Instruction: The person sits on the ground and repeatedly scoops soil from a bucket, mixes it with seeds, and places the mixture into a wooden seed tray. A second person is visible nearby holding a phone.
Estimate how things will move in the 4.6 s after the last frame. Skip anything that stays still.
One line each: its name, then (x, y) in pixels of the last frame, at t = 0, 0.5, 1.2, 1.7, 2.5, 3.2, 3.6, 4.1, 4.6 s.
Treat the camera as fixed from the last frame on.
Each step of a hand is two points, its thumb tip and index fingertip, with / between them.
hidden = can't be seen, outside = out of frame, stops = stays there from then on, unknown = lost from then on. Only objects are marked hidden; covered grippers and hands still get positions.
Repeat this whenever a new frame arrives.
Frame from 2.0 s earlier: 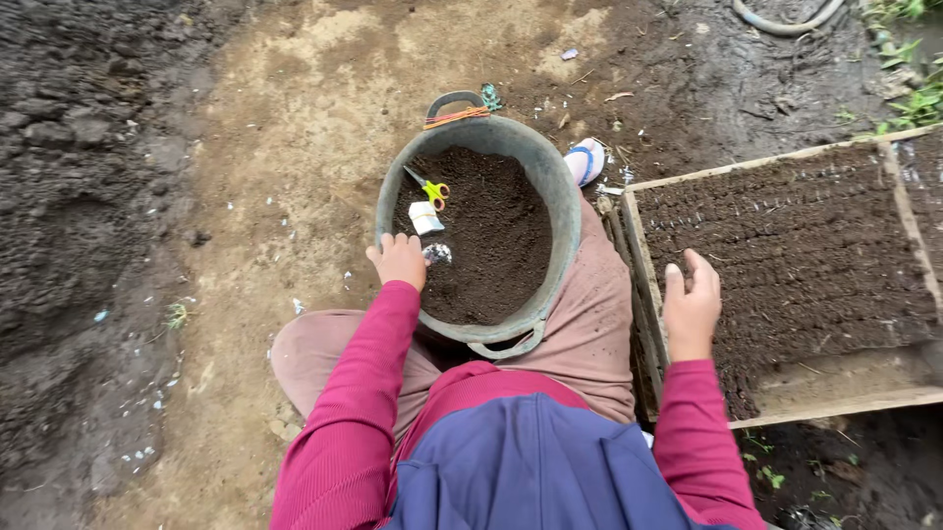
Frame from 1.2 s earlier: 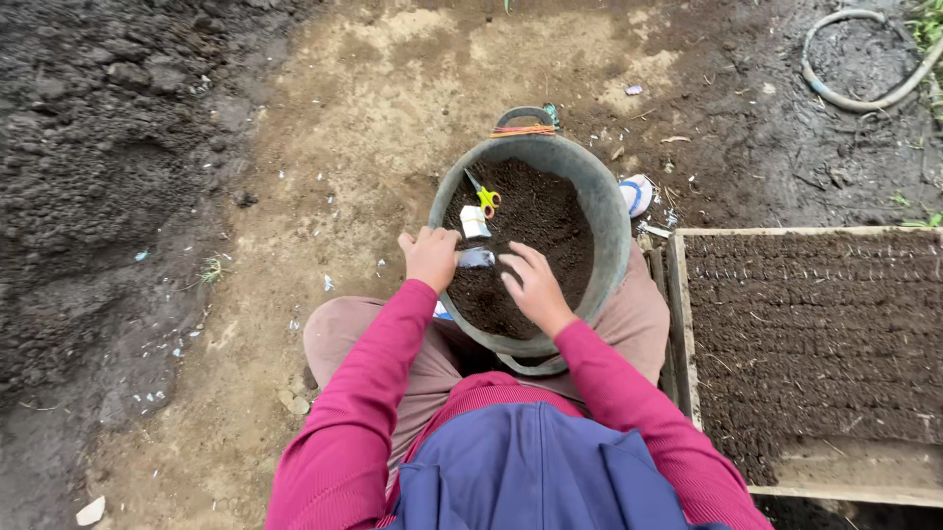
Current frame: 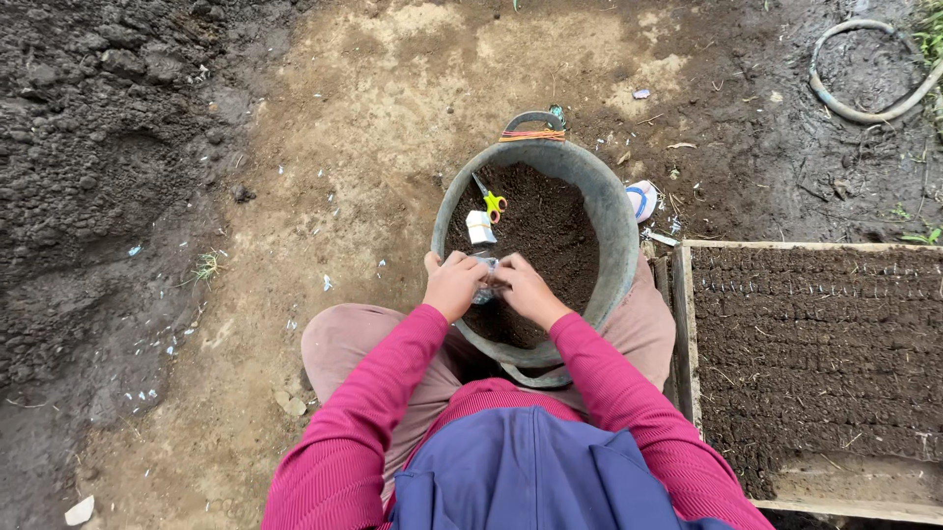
small clear plastic seedling bag: (485, 286) (470, 284) (524, 319) (532, 306) (580, 313) hidden hidden hidden hidden
small clear plastic seedling bag: hidden hidden (465, 287) (465, 287) (465, 287) (465, 287) (470, 275) (511, 303) (522, 320)
left hand: (486, 279)/(479, 283) (468, 284)/(473, 286) (525, 315)/(528, 307) (534, 320)/(529, 317) (577, 326)/(573, 321) (571, 325)/(582, 318) (466, 282)/(459, 272) (513, 309)/(505, 287) (518, 307)/(516, 305)
right hand: (496, 287)/(492, 282) (500, 297)/(476, 291) (541, 274)/(539, 283) (544, 263)/(531, 279) (589, 324)/(587, 308) (828, 483)/(793, 474) (760, 389)/(761, 357) (518, 295)/(517, 289) (527, 310)/(524, 306)

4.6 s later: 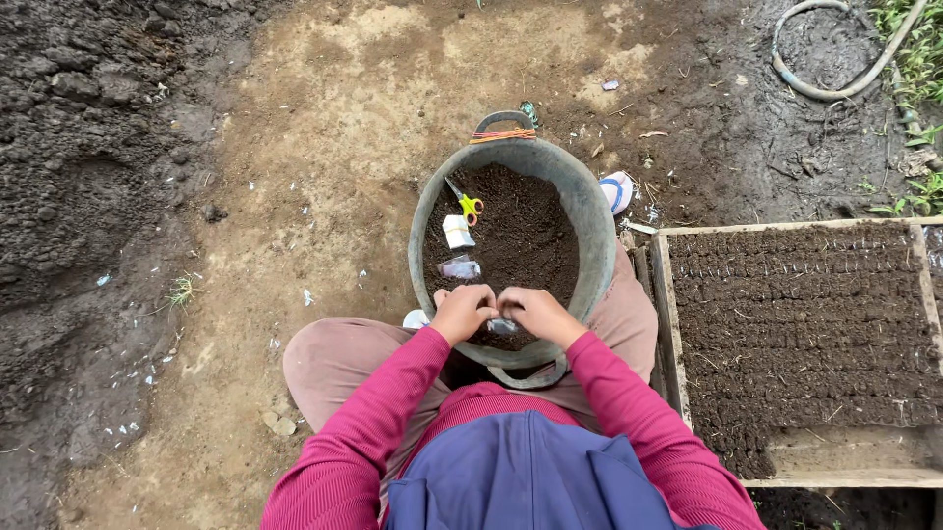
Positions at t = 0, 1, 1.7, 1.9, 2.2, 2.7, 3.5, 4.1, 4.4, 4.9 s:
small clear plastic seedling bag: (501, 321) (472, 293) (480, 301) (492, 303) (507, 309) (514, 297) (499, 301) (810, 445) hidden hidden
left hand: (494, 310)/(492, 307) (465, 285)/(475, 278) (476, 293)/(484, 288) (488, 298)/(496, 290) (502, 306)/(507, 302) (512, 305)/(508, 300) (498, 316)/(496, 291) (680, 406)/(695, 395) (558, 338)/(565, 328) (452, 269)/(441, 259)
right hand: (503, 312)/(501, 308) (543, 192)/(545, 191) (496, 239)/(510, 225) (499, 289)/(503, 267) (512, 259)/(511, 263) (537, 237)/(519, 261) (518, 315)/(514, 298) (813, 449)/(823, 441) (776, 420)/(774, 422) (590, 291)/(591, 271)

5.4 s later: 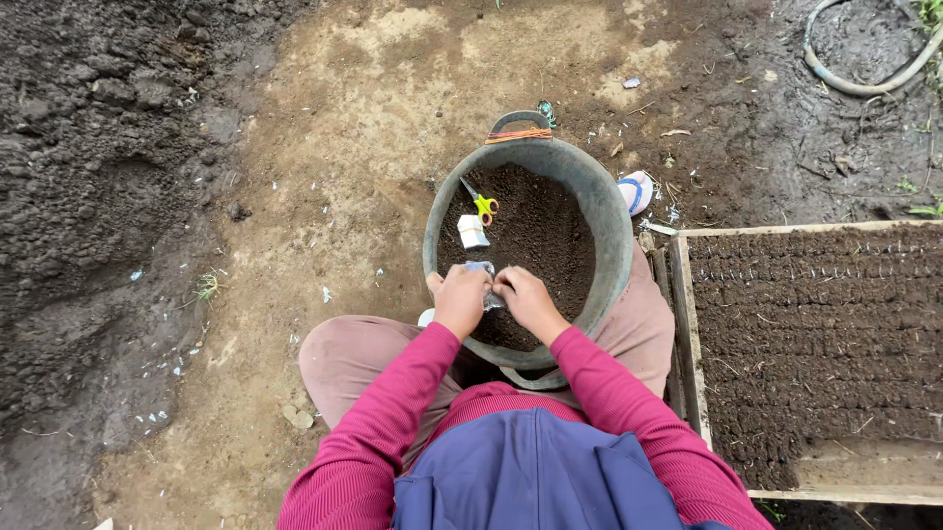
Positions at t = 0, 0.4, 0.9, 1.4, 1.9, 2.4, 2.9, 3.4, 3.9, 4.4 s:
small clear plastic seedling bag: (491, 291) (509, 309) (471, 261) (524, 293) (530, 300) (524, 293) (595, 296) (826, 471) hidden hidden
small clear plastic seedling bag: hidden hidden hidden hidden hidden hidden hidden (721, 378) (657, 362) (579, 312)
left hand: (490, 283)/(487, 287) (508, 304)/(504, 301) (467, 269)/(476, 263) (521, 294)/(528, 289) (531, 313)/(524, 304) (519, 302)/(528, 285) (556, 305)/(562, 298) (696, 396)/(711, 390) (660, 370)/(676, 363) (574, 323)/(566, 302)
right hand: (494, 285)/(494, 282) (522, 311)/(518, 301) (515, 227)/(510, 215) (534, 287)/(534, 286) (549, 243)/(537, 264) (534, 307)/(528, 270) (595, 309)/(594, 288) (822, 476)/(833, 467) (725, 350)/(714, 337) (577, 322)/(585, 297)

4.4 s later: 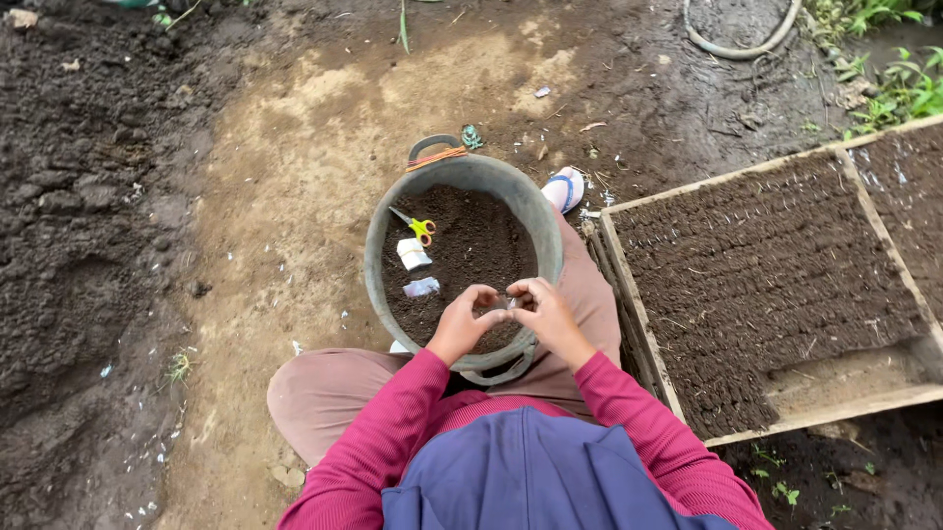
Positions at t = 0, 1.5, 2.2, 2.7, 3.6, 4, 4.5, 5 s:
small clear plastic seedling bag: (508, 303) (462, 304) (451, 307) (447, 300) (460, 299) (453, 301) (667, 318) hidden
left hand: (504, 313)/(494, 297) (447, 301)/(452, 302) (444, 303)/(452, 303) (441, 305)/(448, 297) (462, 315)/(458, 311) (446, 312)/(449, 297) (610, 339)/(622, 328) (566, 340)/(578, 327)
right hand: (510, 313)/(512, 289) (473, 305)/(473, 298) (458, 313)/(452, 312) (469, 334)/(473, 320) (447, 261)/(441, 274) (447, 313)/(445, 291) (667, 329)/(670, 308) (765, 375)/(763, 369)

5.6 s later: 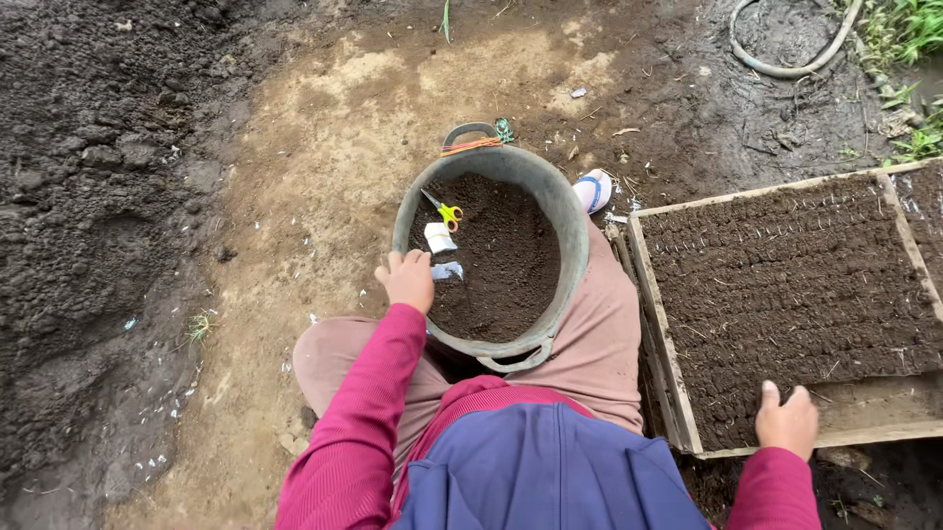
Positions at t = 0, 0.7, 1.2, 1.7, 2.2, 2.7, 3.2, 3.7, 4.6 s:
small clear plastic seedling bag: hidden (430, 261) (444, 277) (444, 265) (440, 246) (489, 291) (481, 287) (487, 293) hidden
left hand: (421, 269)/(429, 267) (419, 262)/(417, 262) (434, 272)/(433, 266) (436, 268)/(436, 275) (435, 254)/(442, 245) (489, 305)/(491, 298) (488, 305)/(487, 299) (482, 312)/(482, 282) (673, 338)/(696, 328)
right hand: (773, 382)/(800, 389) (512, 239)/(514, 218) (444, 273)/(443, 264) (447, 287)/(447, 276) (474, 330)/(484, 312) (490, 239)/(489, 249) (473, 260)/(469, 265) (489, 297)/(484, 277) (801, 431)/(800, 423)

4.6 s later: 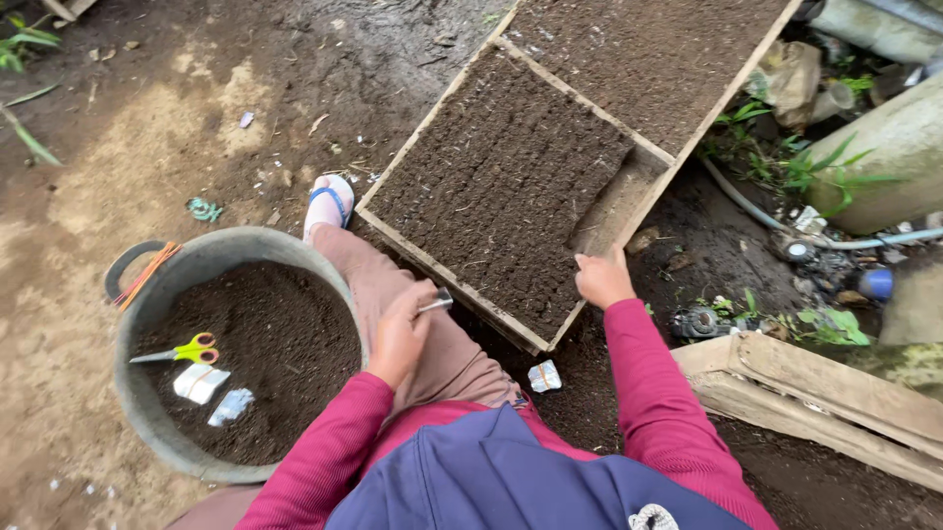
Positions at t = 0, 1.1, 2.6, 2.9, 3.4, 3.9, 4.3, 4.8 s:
small clear plastic seedling bag: (436, 300) (296, 405) (286, 391) (268, 397) (262, 350) (232, 392) (235, 421) (265, 409)
left hand: (429, 313)/(436, 291) (289, 401)/(284, 401) (289, 401)/(283, 397) (280, 408)/(272, 405) (245, 426)/(247, 404) (242, 407)/(221, 382) (261, 406)/(252, 394) (282, 411)/(269, 400)
right hand: (584, 272)/(582, 264) (304, 398)/(301, 393) (219, 353)/(226, 374) (199, 386)/(210, 407) (297, 346)/(275, 341) (231, 383)/(231, 378) (218, 420)/(217, 412) (304, 396)/(298, 392)

